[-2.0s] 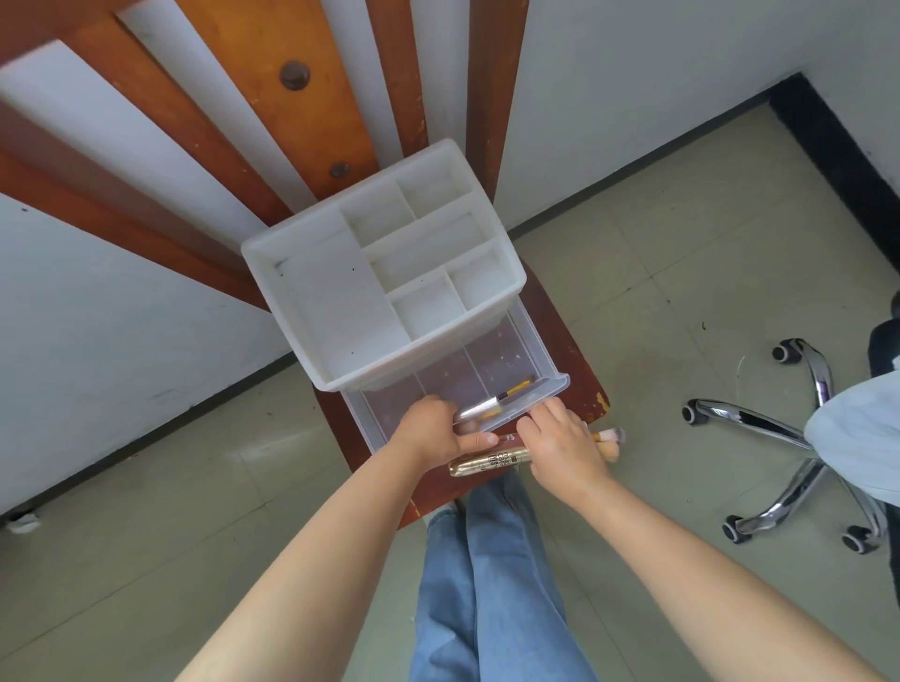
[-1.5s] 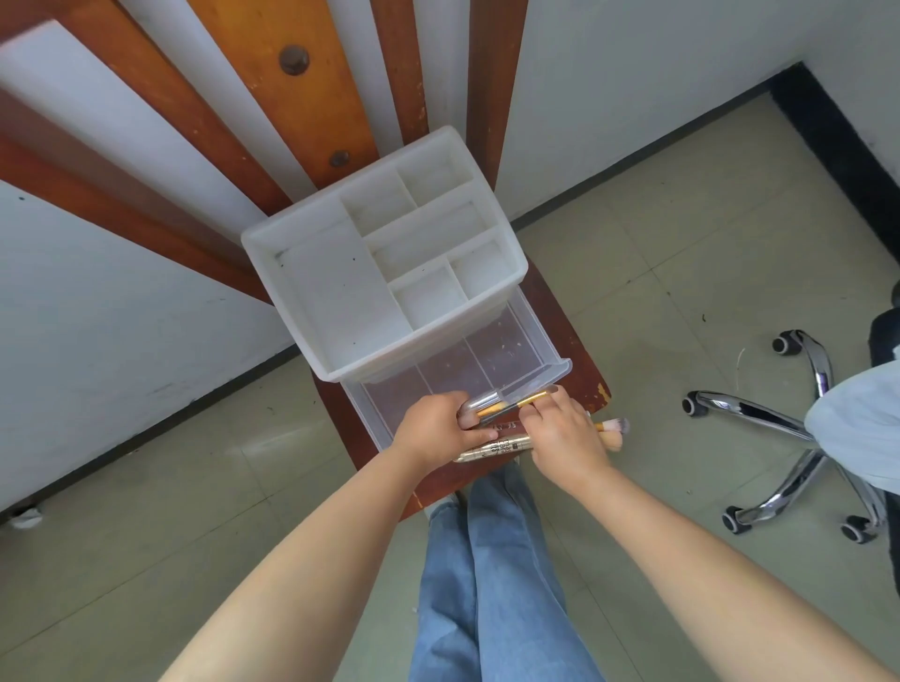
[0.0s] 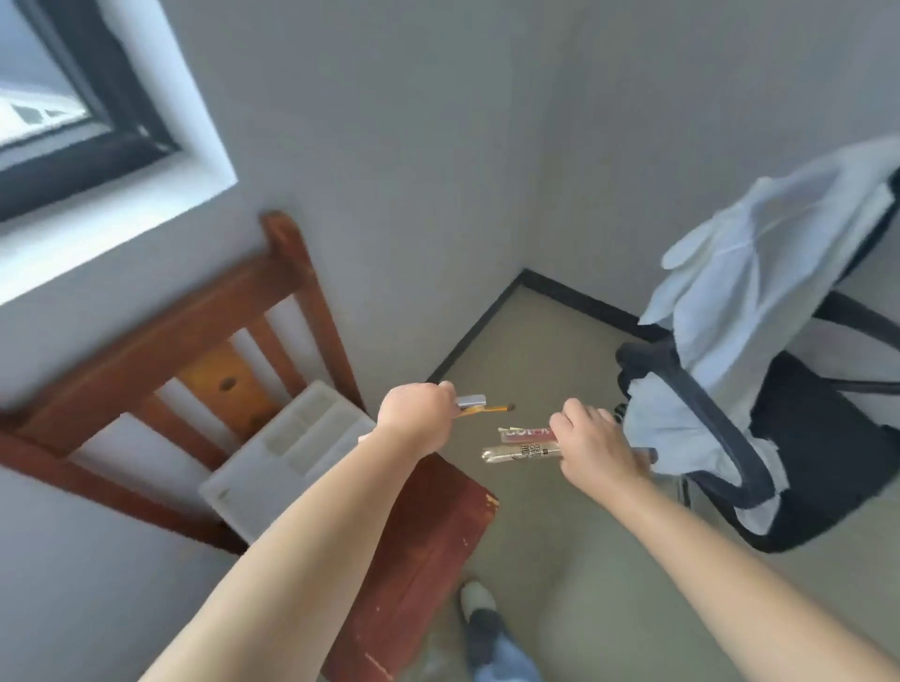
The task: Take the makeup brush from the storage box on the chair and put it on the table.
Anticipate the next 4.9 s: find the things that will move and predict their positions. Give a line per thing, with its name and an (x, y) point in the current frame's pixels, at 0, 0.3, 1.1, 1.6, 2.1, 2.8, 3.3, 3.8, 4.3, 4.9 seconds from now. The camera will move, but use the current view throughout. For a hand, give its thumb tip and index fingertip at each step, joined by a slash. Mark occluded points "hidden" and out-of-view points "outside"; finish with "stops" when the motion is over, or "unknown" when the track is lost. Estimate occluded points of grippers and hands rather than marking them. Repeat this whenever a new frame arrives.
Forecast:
thin silver and yellow makeup brushes: (471, 406) (864, 509) hidden hidden hidden hidden hidden hidden hidden hidden
bunch of gold tube, lip gloss and brushes: (546, 446) outside hidden hidden hidden hidden hidden hidden hidden hidden
left hand: (433, 407)/(435, 403) (791, 476)/(799, 462) unknown
right hand: (595, 478)/(571, 453) outside unknown

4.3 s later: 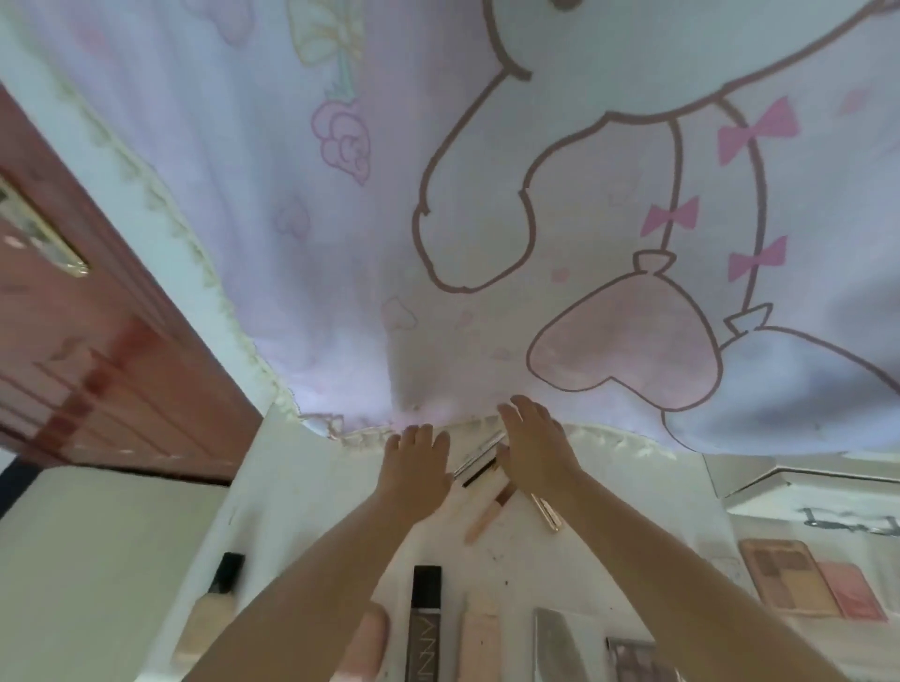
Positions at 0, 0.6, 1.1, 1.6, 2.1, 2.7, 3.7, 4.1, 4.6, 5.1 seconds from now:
right hand: (496, 439)/(496, 402) outside unknown

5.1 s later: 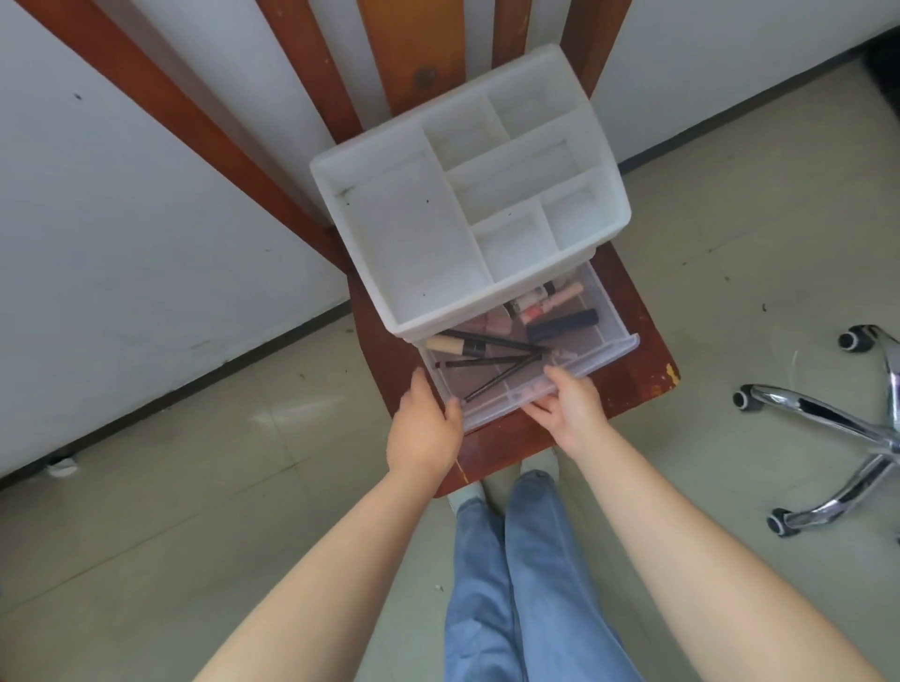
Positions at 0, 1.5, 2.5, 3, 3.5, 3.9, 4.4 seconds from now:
clear plastic drawer: (523, 345) (510, 361) (522, 349) stops
bunch of makeup pencils with pink lip gloss: (485, 354) (485, 354) (539, 364) (547, 357) (550, 356) (553, 361) (564, 361)
bunch of navy tube and small lipsticks: (554, 309) (554, 334) (570, 444) (568, 430) stops
left hand: (450, 394)/(413, 363) (441, 422)/(442, 428) (470, 362)/(475, 338) (509, 394)/(491, 384) (513, 404)/(511, 374) (508, 416)/(516, 382) (499, 412)/(510, 396)
right hand: (539, 373)/(542, 369) (556, 337)/(548, 306) (580, 443)/(573, 386) (578, 433)/(574, 377) (576, 433)/(572, 388) (571, 436)/(571, 398) (566, 436)/(568, 399)

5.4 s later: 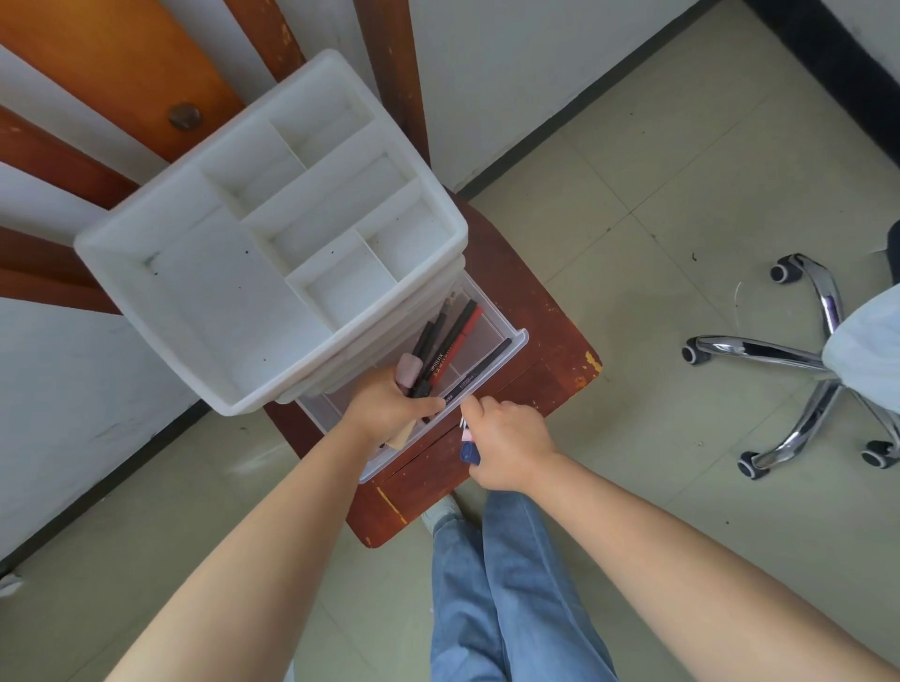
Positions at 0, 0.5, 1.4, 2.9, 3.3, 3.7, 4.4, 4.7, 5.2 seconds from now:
clear plastic drawer: (415, 377) (415, 377) (415, 377) (376, 352) (374, 362) hidden hidden hidden hidden
bunch of makeup pencils with pink lip gloss: (418, 373) (425, 376) (433, 390) (305, 470) (303, 483) (780, 417) hidden hidden hidden
bunch of navy tube and small lipsticks: (470, 447) (466, 447) (472, 448) (405, 404) (454, 434) outside hidden hidden hidden
left hand: (446, 401)/(424, 395) (446, 405)/(428, 385) (427, 441)/(436, 408) (278, 517)/(270, 494) (266, 528)/(258, 509) (625, 409)/(661, 366) unknown
right hand: (470, 456)/(466, 412) (469, 456)/(465, 415) (472, 456)/(471, 415) (410, 405)/(377, 334) (465, 432)/(453, 379) outside unknown

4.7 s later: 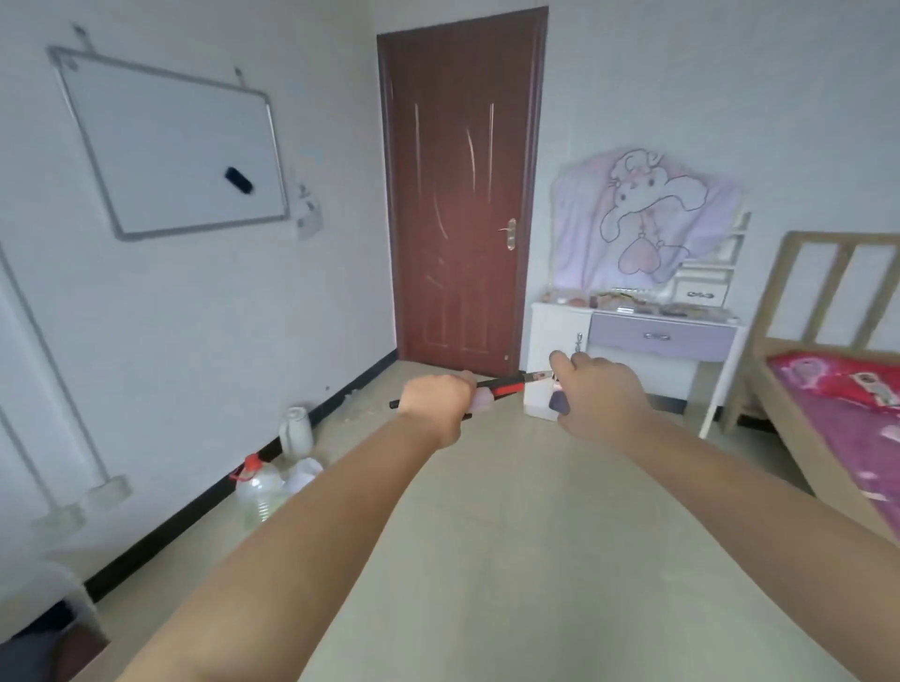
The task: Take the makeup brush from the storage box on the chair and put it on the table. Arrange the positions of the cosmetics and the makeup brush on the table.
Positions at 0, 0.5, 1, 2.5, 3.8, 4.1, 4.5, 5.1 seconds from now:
bunch of makeup pencils with pink lip gloss: (484, 394) (516, 297) (553, 266) (579, 290) stops
bunch of navy tube and small lipsticks: (560, 398) (549, 293) (583, 262) (596, 290) (604, 292) stops
left hand: (443, 407)/(454, 387) (487, 299)/(499, 293) (535, 268)/(542, 263) (573, 293)/(573, 292) (549, 298)/(543, 298) (548, 303)/(542, 304) (546, 300)/(543, 298) (545, 296)/(544, 296)
right hand: (561, 396)/(557, 365) (555, 300)/(556, 284) (587, 269)/(590, 257) (596, 295)/(597, 291) (563, 294)/(565, 290) (560, 301)/(561, 299) (559, 295)/(561, 299) (553, 289)/(556, 291)

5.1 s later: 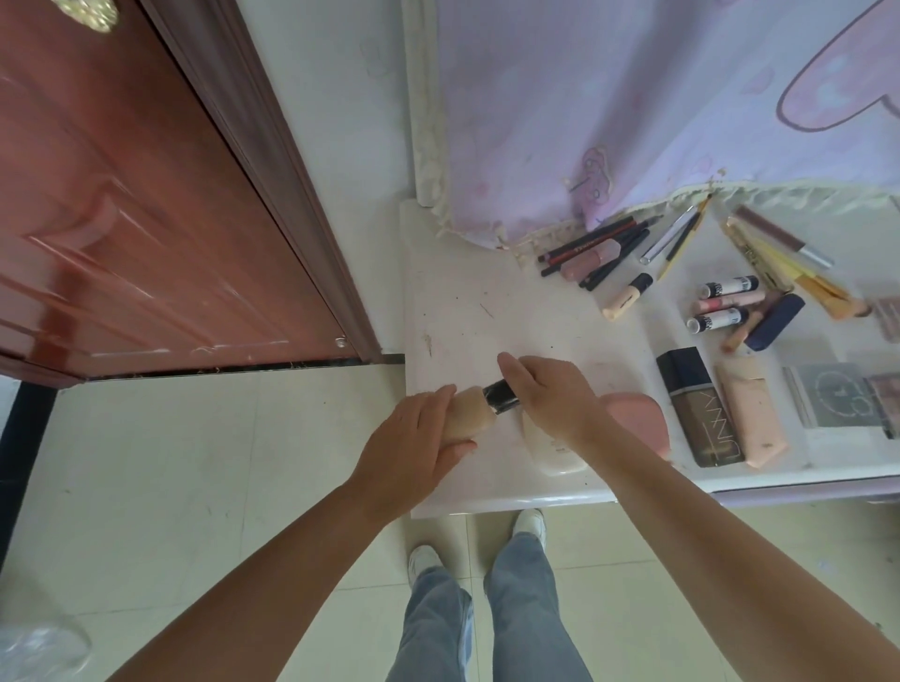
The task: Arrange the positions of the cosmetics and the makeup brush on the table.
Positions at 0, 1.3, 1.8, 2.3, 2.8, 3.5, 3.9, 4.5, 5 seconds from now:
beige foundation bottle with black cap: (472, 411) (502, 373) (503, 386) (503, 390) (487, 394) (474, 391) (476, 395) (477, 418) (474, 410)
left hand: (473, 446)/(451, 400) (499, 386)/(486, 356) (500, 402)/(488, 376) (498, 404)/(486, 372) (485, 409)/(473, 382) (455, 439)/(440, 402) (472, 409)/(462, 385) (481, 433)/(480, 395) (475, 427)/(475, 388)
right hand: (496, 356)/(523, 396) (542, 361)/(537, 323) (538, 348)/(537, 355) (545, 376)/(532, 360) (528, 386)/(512, 365) (521, 388)/(509, 358) (558, 360)/(547, 347) (517, 405)/(543, 359) (536, 384)/(556, 381)

